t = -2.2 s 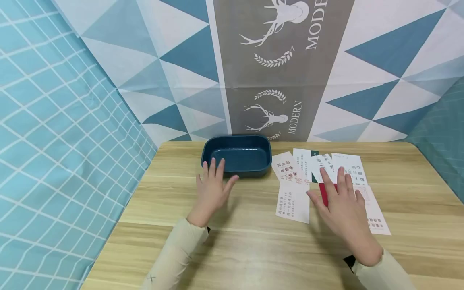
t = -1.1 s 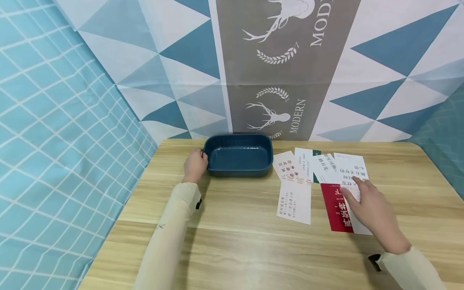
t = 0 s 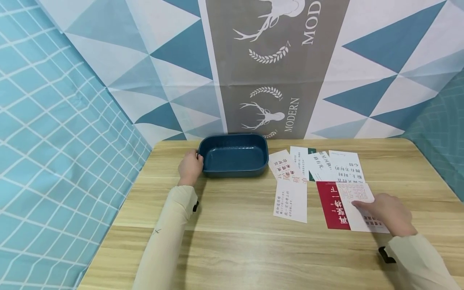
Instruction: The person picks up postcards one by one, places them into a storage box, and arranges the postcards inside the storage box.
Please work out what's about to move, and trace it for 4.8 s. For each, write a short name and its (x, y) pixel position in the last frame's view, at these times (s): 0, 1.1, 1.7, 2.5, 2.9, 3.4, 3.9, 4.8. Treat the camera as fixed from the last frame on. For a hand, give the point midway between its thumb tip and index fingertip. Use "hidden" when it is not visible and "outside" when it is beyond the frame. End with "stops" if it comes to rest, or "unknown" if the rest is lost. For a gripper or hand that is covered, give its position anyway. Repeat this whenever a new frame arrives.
white postcard with pink print: (362, 207) (364, 203) (354, 195) (330, 182) (314, 172) (293, 162) (273, 155) (251, 149)
right hand: (362, 207) (383, 195) (369, 182) (336, 165) (319, 157) (297, 146) (275, 141) (253, 135)

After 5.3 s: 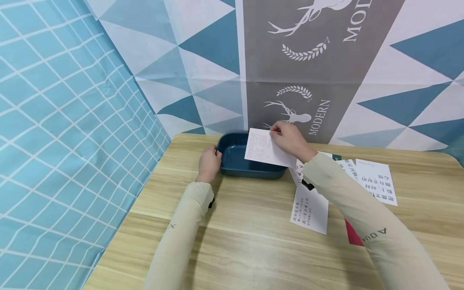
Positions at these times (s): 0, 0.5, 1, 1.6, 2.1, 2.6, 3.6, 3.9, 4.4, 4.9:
white postcard with pink print: (270, 149) (264, 151) (263, 155) (260, 154) (259, 158) (257, 160) stops
right hand: (268, 132) (259, 136) (257, 141) (255, 140) (254, 145) (252, 149) (253, 155) (253, 158) (254, 157) (260, 152)

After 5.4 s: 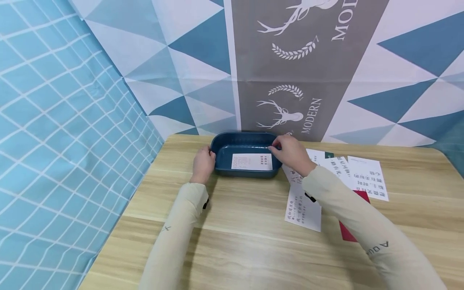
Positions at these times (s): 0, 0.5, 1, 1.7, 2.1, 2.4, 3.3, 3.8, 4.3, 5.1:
red postcard with white characters: (349, 226) (349, 226) (349, 226) (349, 226) (349, 226) (349, 226) (376, 219) (377, 218) (380, 220) (378, 216)
right hand: (269, 148) (289, 149) (323, 157) (362, 187) (368, 202) (364, 208) (362, 208) (373, 202) (375, 197) (374, 188)

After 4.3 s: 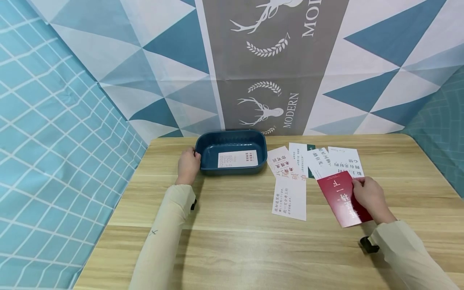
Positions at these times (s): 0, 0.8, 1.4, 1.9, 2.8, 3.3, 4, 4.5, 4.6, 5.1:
red postcard with white characters: (346, 199) (344, 196) (332, 184) (321, 177) (300, 164) (287, 156) (268, 151) (259, 147) (258, 146) (248, 146)
right hand: (354, 183) (353, 175) (335, 162) (322, 155) (297, 144) (281, 138) (260, 135) (250, 131) (248, 130) (238, 131)

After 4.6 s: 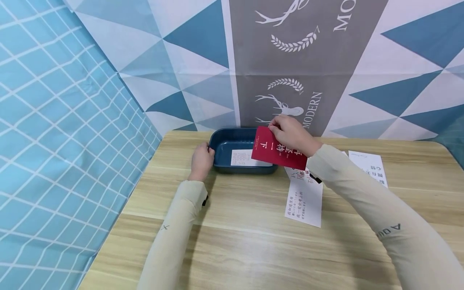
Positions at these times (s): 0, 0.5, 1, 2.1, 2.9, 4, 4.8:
red postcard with white characters: (280, 148) (270, 147) (261, 146) (251, 151) (250, 156) stops
right hand: (266, 129) (255, 130) (245, 129) (237, 137) (239, 146) (249, 147) (251, 151)

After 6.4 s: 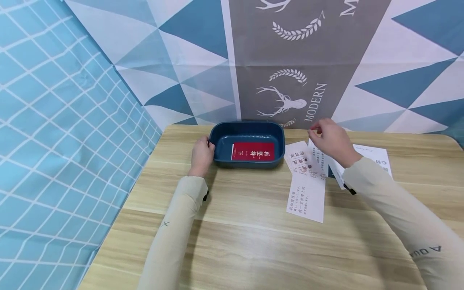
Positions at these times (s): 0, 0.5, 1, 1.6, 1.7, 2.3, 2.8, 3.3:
right hand: (309, 132) (352, 138) (381, 151) (391, 165) (391, 166) (381, 172) stops

